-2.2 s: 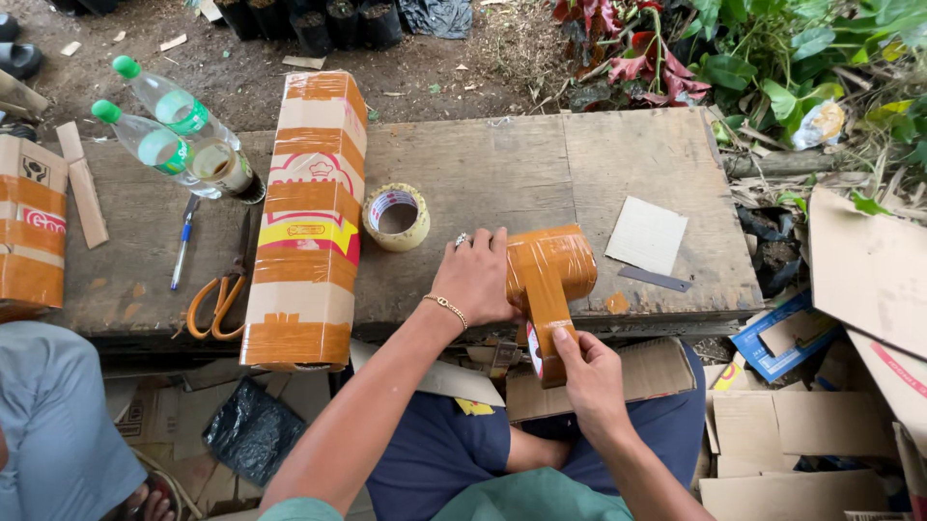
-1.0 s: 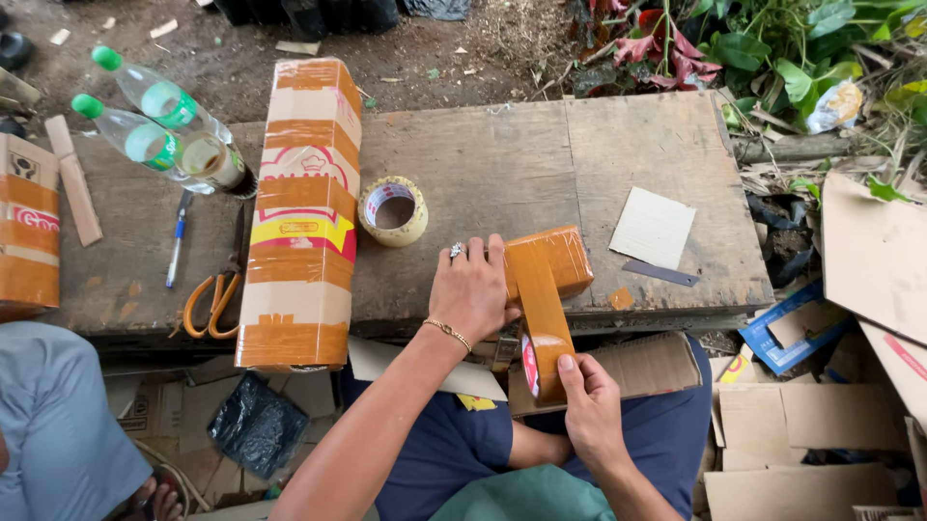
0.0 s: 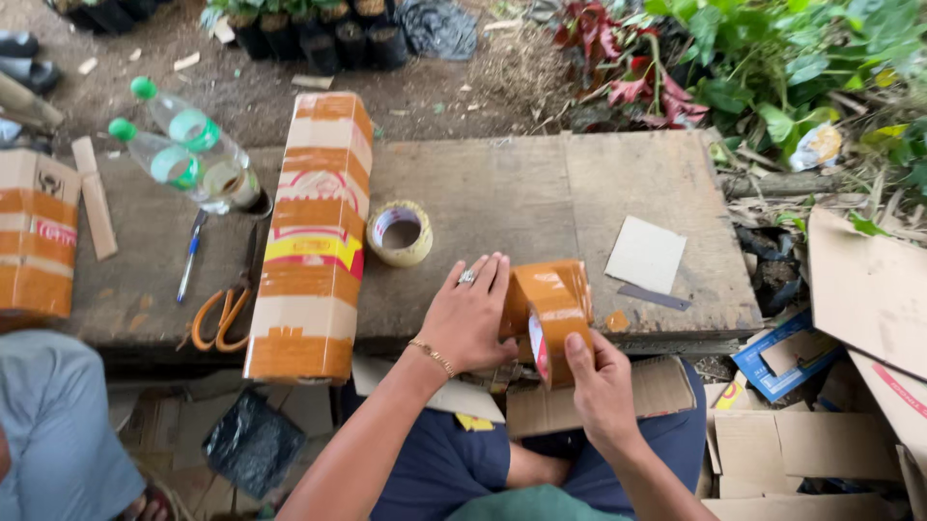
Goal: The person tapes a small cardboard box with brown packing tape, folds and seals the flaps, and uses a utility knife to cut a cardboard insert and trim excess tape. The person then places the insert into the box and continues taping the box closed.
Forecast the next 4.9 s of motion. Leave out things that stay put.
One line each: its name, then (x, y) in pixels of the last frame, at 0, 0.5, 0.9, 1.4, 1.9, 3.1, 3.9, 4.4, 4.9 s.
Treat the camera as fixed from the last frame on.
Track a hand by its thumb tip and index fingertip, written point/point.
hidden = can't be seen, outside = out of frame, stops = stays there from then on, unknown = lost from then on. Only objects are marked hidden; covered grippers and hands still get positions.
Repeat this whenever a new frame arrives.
small cardboard box wrapped in brown tape: (533, 300) (541, 289) (535, 285) (527, 283) (522, 284) (522, 284) (522, 284) (522, 284) (510, 287)
brown packing tape roll: (558, 344) (559, 386) (546, 378) (541, 375) (540, 375) (548, 383) (545, 382) (541, 381) (523, 431)
flat metal knife blade: (655, 297) (655, 297) (655, 297) (655, 297) (655, 297) (640, 304) (563, 324) (610, 315) (655, 306)
left hand: (512, 341)/(501, 259) (524, 330)/(501, 252) (521, 329)/(499, 248) (504, 315)/(569, 272) (506, 333)/(565, 272) (543, 347)/(545, 339) (538, 338)/(542, 335) (539, 343)/(539, 339) (545, 399)/(548, 391)
right hand: (573, 334)/(553, 334) (573, 368)/(554, 374) (555, 368)/(539, 377) (551, 359)/(534, 365) (547, 367)/(537, 361) (655, 312)/(663, 304) (586, 329)/(569, 320) (573, 300)/(588, 247) (524, 336)/(514, 250)

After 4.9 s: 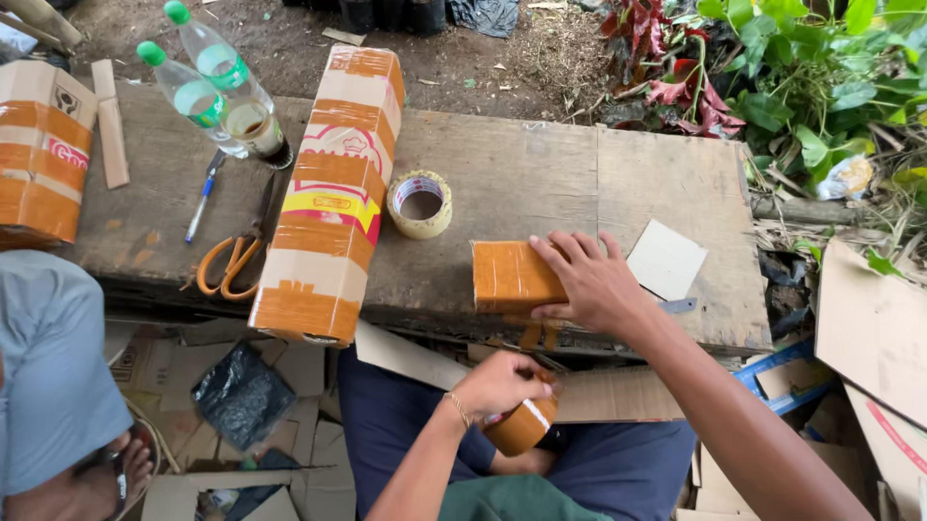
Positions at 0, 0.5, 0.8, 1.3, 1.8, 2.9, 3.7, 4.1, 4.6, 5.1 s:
small cardboard box wrapped in brown tape: (527, 276) (529, 283) (579, 258) (579, 266) (586, 262) stops
brown packing tape roll: (521, 421) (503, 428) (518, 386) (546, 380) (563, 367) (713, 302) (688, 296) (683, 296) stops
left hand: (548, 392)/(550, 385) (523, 400)/(524, 394) (520, 364)/(523, 347) (547, 366)/(539, 339) (554, 360)/(547, 332) (551, 244)/(551, 251) (545, 238)/(542, 244) stops
right hand: (536, 327)/(538, 239) (533, 324)/(548, 233) (568, 301)/(599, 249) (567, 316)/(590, 269) (559, 411)/(580, 358) (700, 281)/(716, 282) (675, 266)/(685, 273) (673, 264)/(682, 272) stops

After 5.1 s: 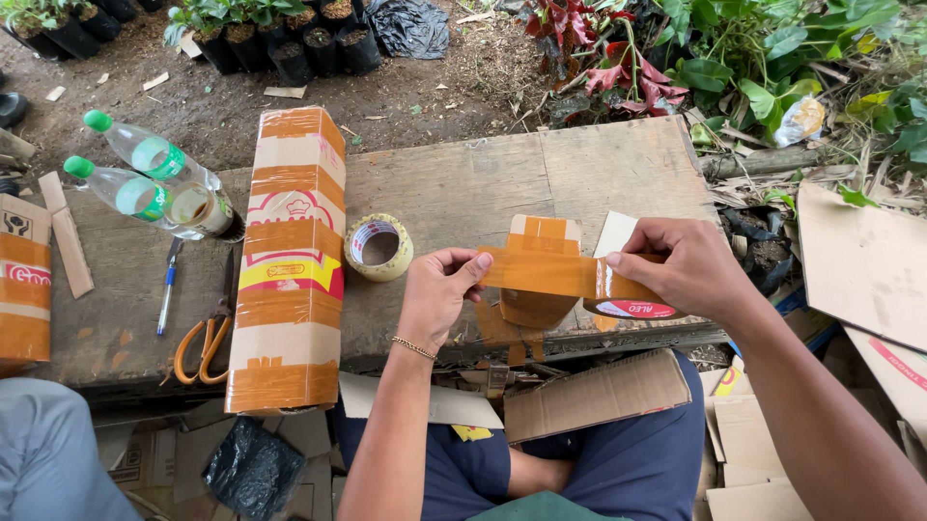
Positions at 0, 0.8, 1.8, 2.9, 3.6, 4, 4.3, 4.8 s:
brown packing tape roll: (630, 288) (623, 292) (622, 296) (628, 302) (547, 351) (544, 349) (540, 351) (533, 352)
left hand: (488, 259)/(487, 263) (504, 258)/(490, 269) (462, 239)/(444, 230) (632, 354)/(603, 209) (483, 290)/(562, 209) (590, 274)/(555, 189) (590, 289)/(556, 199) (596, 300)/(573, 228)
right hand: (614, 260)/(626, 262) (613, 268)/(625, 272) (612, 270)/(624, 276) (616, 271)/(625, 275) (547, 333)/(542, 327) (549, 351)/(545, 325) (540, 372)/(547, 364) (532, 369)/(535, 361)

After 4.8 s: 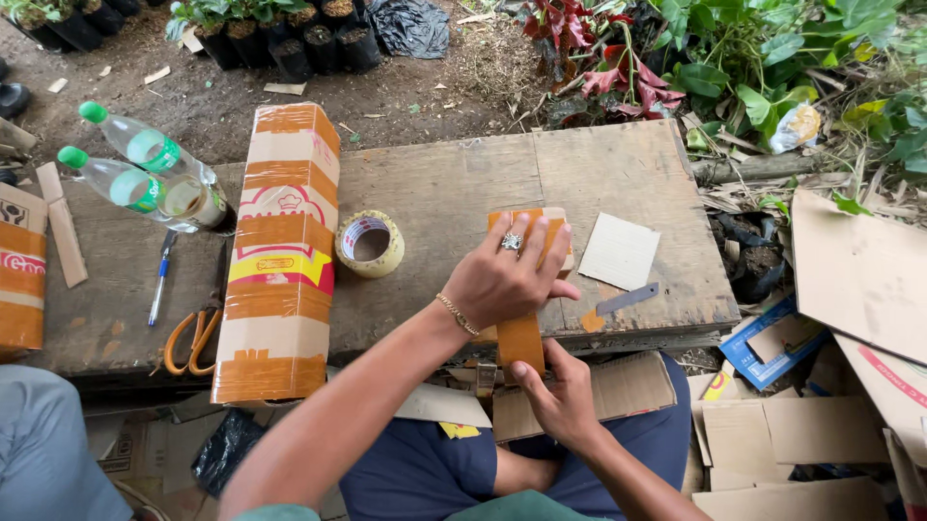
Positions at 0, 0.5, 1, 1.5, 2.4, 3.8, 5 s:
brown packing tape roll: (520, 346) (522, 350) (518, 358) (530, 364) (520, 362) (487, 395) (497, 397)
flat metal knife blade: (627, 300) (627, 300) (628, 303) hidden hidden (611, 324) (611, 324)
left hand: (581, 295)/(560, 224) (515, 315)/(498, 299) (517, 327)/(511, 306) (523, 328)/(513, 305) (519, 335)/(509, 308) (492, 378)/(484, 348) (487, 370)/(478, 350)
right hand: (518, 362)/(522, 356) (578, 341)/(577, 314) (629, 313)/(628, 299) (569, 321)/(540, 294) (516, 289)/(517, 224) (479, 259)/(512, 227) (541, 300)/(560, 253)

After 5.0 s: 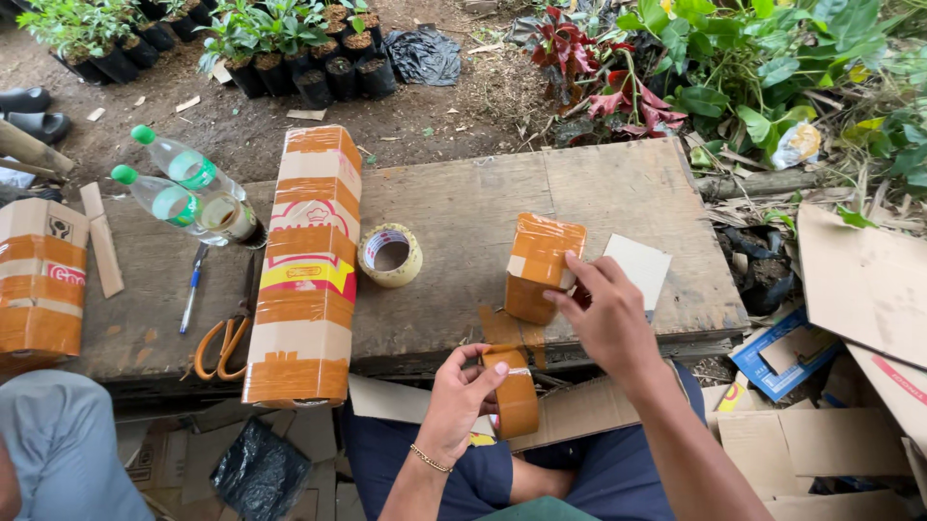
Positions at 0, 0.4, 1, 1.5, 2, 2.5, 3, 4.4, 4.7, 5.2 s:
small cardboard box wrapped in brown tape: (543, 266) (543, 264) (543, 264) (543, 264) (543, 264) (543, 264) (543, 264) (551, 255) (558, 249) (569, 244)
brown packing tape roll: (511, 394) (534, 372) (556, 383) (560, 386) (640, 293) (626, 278) (620, 280) (617, 296) (575, 327) (553, 318)
left hand: (501, 367)/(491, 349) (513, 359)/(501, 341) (508, 352)/(508, 358) (515, 341)/(512, 356) (511, 256)/(493, 277) (507, 239)/(494, 260) (503, 241)/(491, 261) (534, 226)/(507, 207) (546, 188)/(569, 209) (620, 250)/(569, 180)
right hand: (551, 297)/(568, 252) (564, 385)/(567, 321) (594, 429)/(558, 348) (597, 435)/(557, 347) (616, 288)/(631, 255) (616, 249)/(619, 247) (610, 250)/(614, 249) (610, 264)/(611, 262) (588, 306)/(591, 289) (558, 323)/(549, 316)

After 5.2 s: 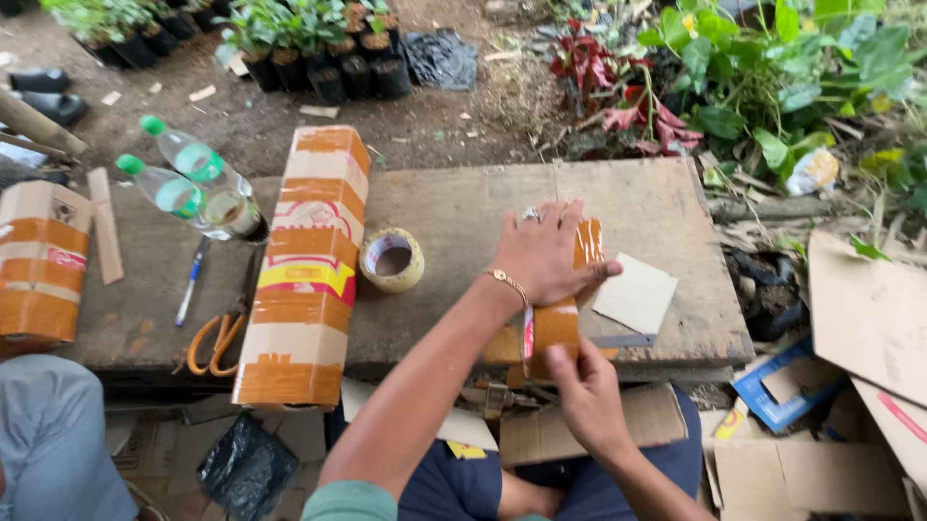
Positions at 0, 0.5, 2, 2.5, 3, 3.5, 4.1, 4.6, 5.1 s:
small cardboard box wrapped in brown tape: (571, 263) (573, 265) (554, 268) (554, 268) (554, 268) (541, 269) (541, 274) (551, 270) (551, 265)
brown packing tape roll: (550, 339) (550, 345) (550, 366) (548, 365) (546, 363) (544, 361) (496, 411) stops
flat metal knife blade: (624, 340) (624, 340) (590, 292) (579, 308) (622, 313) (624, 319) (627, 329) stops
left hand: (622, 274)/(574, 199) (627, 273)/(591, 177) (551, 325)/(550, 312) (552, 323)/(550, 312) (552, 326)/(549, 314) (551, 325)/(548, 309) (521, 395)/(527, 381) (511, 395)/(515, 378) (509, 401)/(513, 382)
right hand: (556, 345)/(547, 336) (549, 345)/(540, 344) (586, 324)/(588, 281) (603, 325)/(575, 306) (631, 315)/(624, 304) (526, 287)/(526, 220) (543, 314)/(520, 221) (557, 319)/(522, 244) (572, 266)/(651, 231)

